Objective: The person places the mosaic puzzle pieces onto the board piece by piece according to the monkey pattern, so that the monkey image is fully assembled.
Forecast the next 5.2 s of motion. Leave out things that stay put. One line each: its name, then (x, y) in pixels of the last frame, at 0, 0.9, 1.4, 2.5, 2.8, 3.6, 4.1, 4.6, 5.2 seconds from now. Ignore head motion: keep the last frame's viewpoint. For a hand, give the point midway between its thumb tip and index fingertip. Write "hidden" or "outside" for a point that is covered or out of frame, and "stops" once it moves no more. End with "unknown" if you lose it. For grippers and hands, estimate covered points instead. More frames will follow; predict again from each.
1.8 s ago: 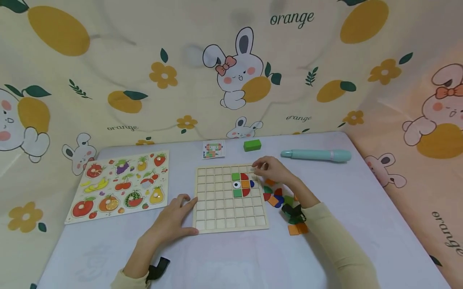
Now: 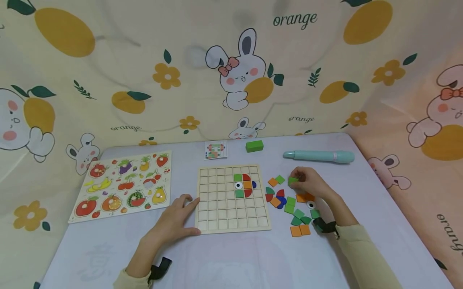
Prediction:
light green square tile: (293, 181) (230, 174) (230, 177) stops
light green square tile: (280, 179) (280, 179) (280, 179) (280, 179) (280, 179) (282, 179) (239, 170) (220, 178) (220, 178)
right hand: (293, 181) (233, 173) (233, 176) (253, 170) (278, 177) (284, 179) (244, 169) (223, 176) (224, 178)

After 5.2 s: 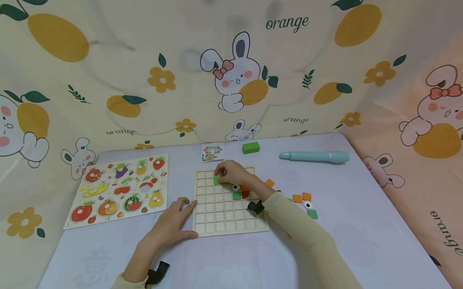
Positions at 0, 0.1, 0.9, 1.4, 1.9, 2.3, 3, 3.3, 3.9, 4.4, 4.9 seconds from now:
red quarter-circle tile: (277, 194) (277, 194) (277, 194) (277, 194) (277, 194) (277, 194) (282, 196) (283, 196) (255, 175) (213, 180) (210, 182)
right hand: (221, 180) (221, 180) (227, 175) (264, 172) (287, 187) (283, 191) (286, 195) (285, 196) (257, 176) (217, 180) (213, 182)

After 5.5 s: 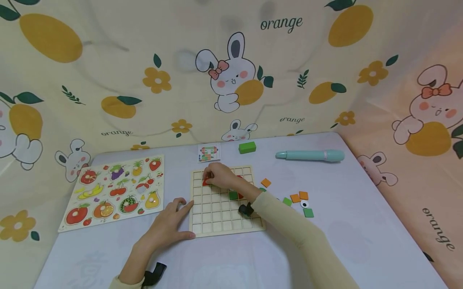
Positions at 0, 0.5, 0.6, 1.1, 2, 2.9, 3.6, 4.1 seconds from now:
orange square tile: (304, 195) (304, 195) (304, 195) (303, 195) (303, 194) (277, 184) (208, 186) (206, 188)
right hand: (209, 182) (210, 182) (211, 181) (249, 173) (306, 192) (278, 184) (210, 185) (208, 186)

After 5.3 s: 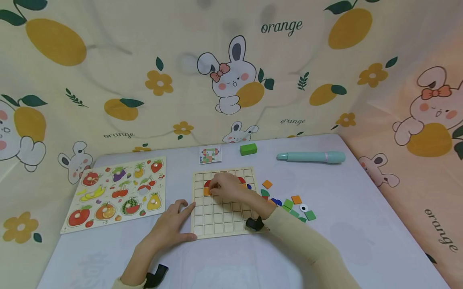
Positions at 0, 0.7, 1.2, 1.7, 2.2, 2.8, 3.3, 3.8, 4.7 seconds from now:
blue semicircle tile: (277, 201) (277, 202) (277, 202) (263, 191) (211, 186) (199, 191) stops
right hand: (215, 191) (281, 203) (282, 204) (266, 191) (216, 184) (202, 190) (202, 192) (204, 185) (271, 196)

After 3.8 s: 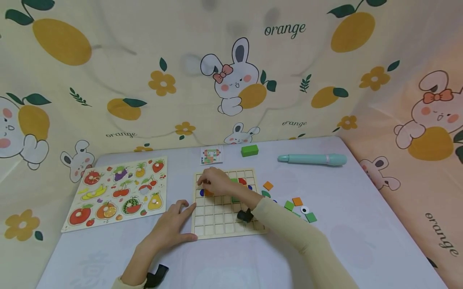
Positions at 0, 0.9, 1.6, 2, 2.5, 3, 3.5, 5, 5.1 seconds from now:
round white eye tile: (305, 210) hidden hidden (305, 210) (305, 209) (278, 193) (230, 186) (216, 191) (216, 191)
right hand: (205, 186) (272, 198) (304, 200) (308, 210) (308, 210) (281, 191) (234, 184) (218, 190) (219, 190)

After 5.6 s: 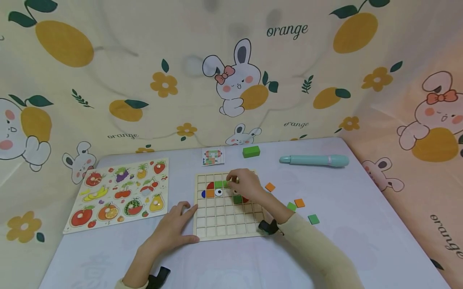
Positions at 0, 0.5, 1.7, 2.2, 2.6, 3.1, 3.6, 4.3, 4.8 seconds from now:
red quarter-circle tile: (267, 203) (267, 203) (267, 203) (269, 206) (271, 207) (247, 196) (212, 202) stops
right hand: (232, 183) (265, 195) (270, 204) (272, 207) (272, 208) (251, 197) (215, 201) stops

